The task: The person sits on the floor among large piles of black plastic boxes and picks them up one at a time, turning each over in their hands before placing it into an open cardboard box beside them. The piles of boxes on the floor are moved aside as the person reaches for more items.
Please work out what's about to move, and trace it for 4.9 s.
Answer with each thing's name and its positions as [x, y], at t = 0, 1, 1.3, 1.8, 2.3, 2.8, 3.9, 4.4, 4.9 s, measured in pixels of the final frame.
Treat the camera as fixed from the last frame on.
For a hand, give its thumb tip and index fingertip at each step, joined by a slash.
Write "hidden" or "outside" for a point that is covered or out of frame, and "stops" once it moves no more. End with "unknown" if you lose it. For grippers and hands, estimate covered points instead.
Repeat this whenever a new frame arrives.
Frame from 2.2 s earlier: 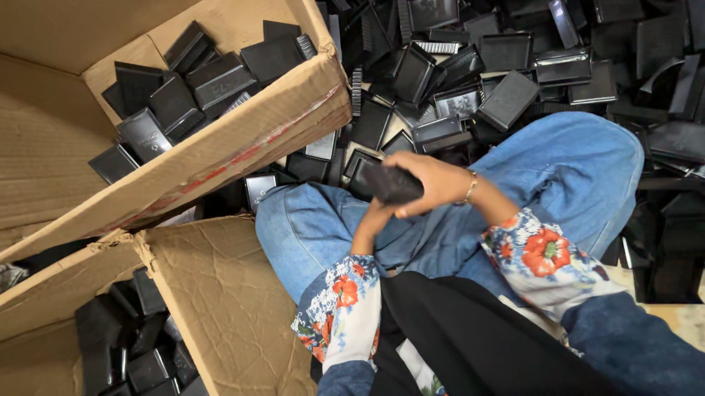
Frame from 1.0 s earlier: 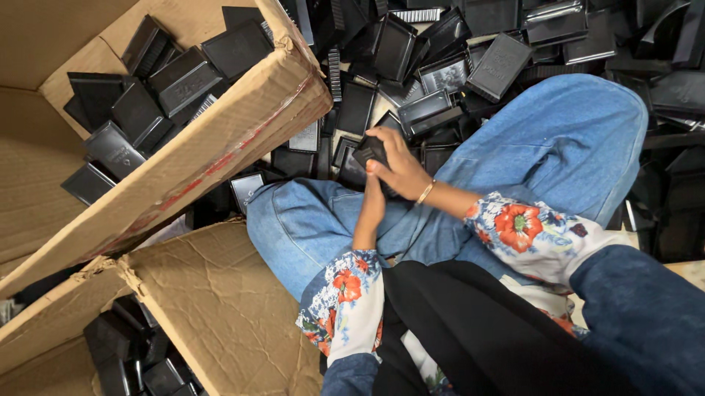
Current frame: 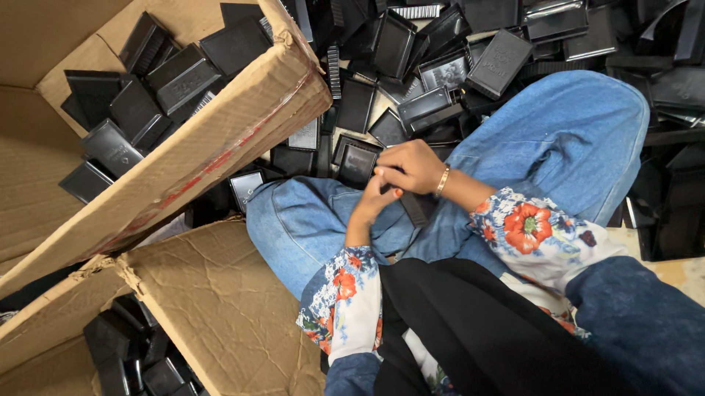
black plastic box: [414, 204] [395, 203] [377, 207] [381, 203] [377, 200] [390, 203] [381, 193] [374, 180] hidden
black plastic box: [499, 64] [499, 64] [499, 64] [499, 64] [479, 58] [374, 145] [392, 112] [369, 170] hidden
black plastic box: hidden [407, 113] [399, 124] [363, 152] [360, 156] [355, 158] [356, 153] [353, 162] [351, 155]
left hand: [405, 186]/[404, 166] [368, 190]/[378, 197] [343, 162]/[365, 161] [353, 161]/[360, 146] [341, 162]/[350, 153] [368, 157]/[376, 147] [328, 160]/[346, 143] [326, 158]/[355, 144] [340, 155]/[358, 141]
right hand: [381, 171]/[389, 172] [372, 165]/[376, 166] [410, 106]/[414, 97] [379, 158]/[380, 149] [432, 58]/[461, 31] [383, 163]/[369, 108] [399, 120]/[393, 95] [390, 176]/[394, 139] [321, 297]/[272, 237]

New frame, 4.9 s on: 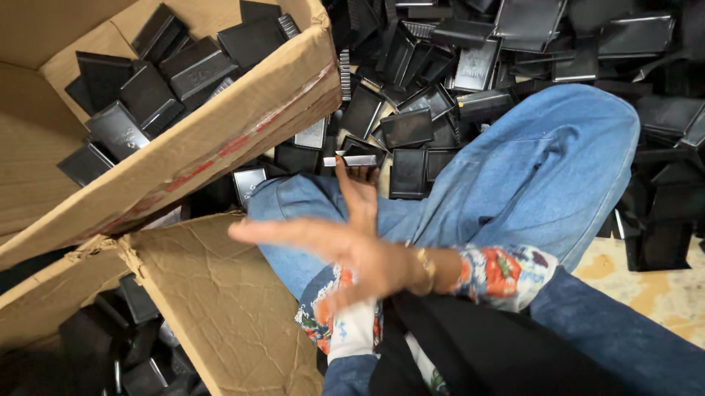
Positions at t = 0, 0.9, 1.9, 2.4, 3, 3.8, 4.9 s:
black ribbed plastic box: [407, 129] [405, 94] [384, 158] [405, 177] [395, 169] [391, 176] [405, 187]
left hand: [340, 159]/[359, 147] [341, 162]/[355, 148] [372, 172]/[375, 154] [405, 189]/[391, 152] [381, 173]/[376, 156] [383, 176]/[378, 160] [403, 186]/[393, 160]
right hand: [332, 283]/[285, 223] [404, 110]/[411, 102] [378, 164]/[381, 134] [392, 156]/[382, 148] [382, 149]/[372, 135] [385, 157]/[370, 146] [386, 144]/[384, 153]

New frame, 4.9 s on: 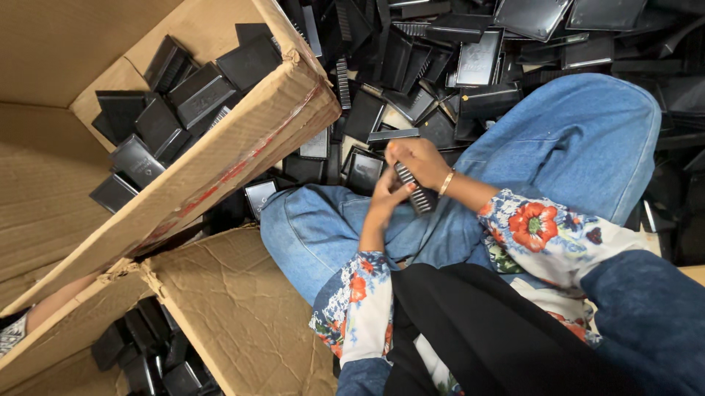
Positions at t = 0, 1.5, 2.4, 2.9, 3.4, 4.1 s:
black ribbed plastic box: [415, 187] [373, 218] [368, 225] [385, 225] [391, 218] [386, 239]
black plastic box: [393, 136] [395, 128] [366, 170] hidden hidden hidden
black ribbed plastic box: hidden hidden [387, 92] [380, 163] [394, 173] [399, 195]
left hand: [414, 186]/[403, 159] [355, 175]/[368, 177] [345, 174]/[358, 165] [370, 166]/[386, 158] [375, 157]/[386, 149] [380, 179]/[387, 168]
right hand: [392, 146]/[392, 154] [394, 153]/[393, 135] [391, 108]/[398, 97] [374, 170]/[375, 137] [374, 152]/[372, 140] [367, 163]/[376, 168]

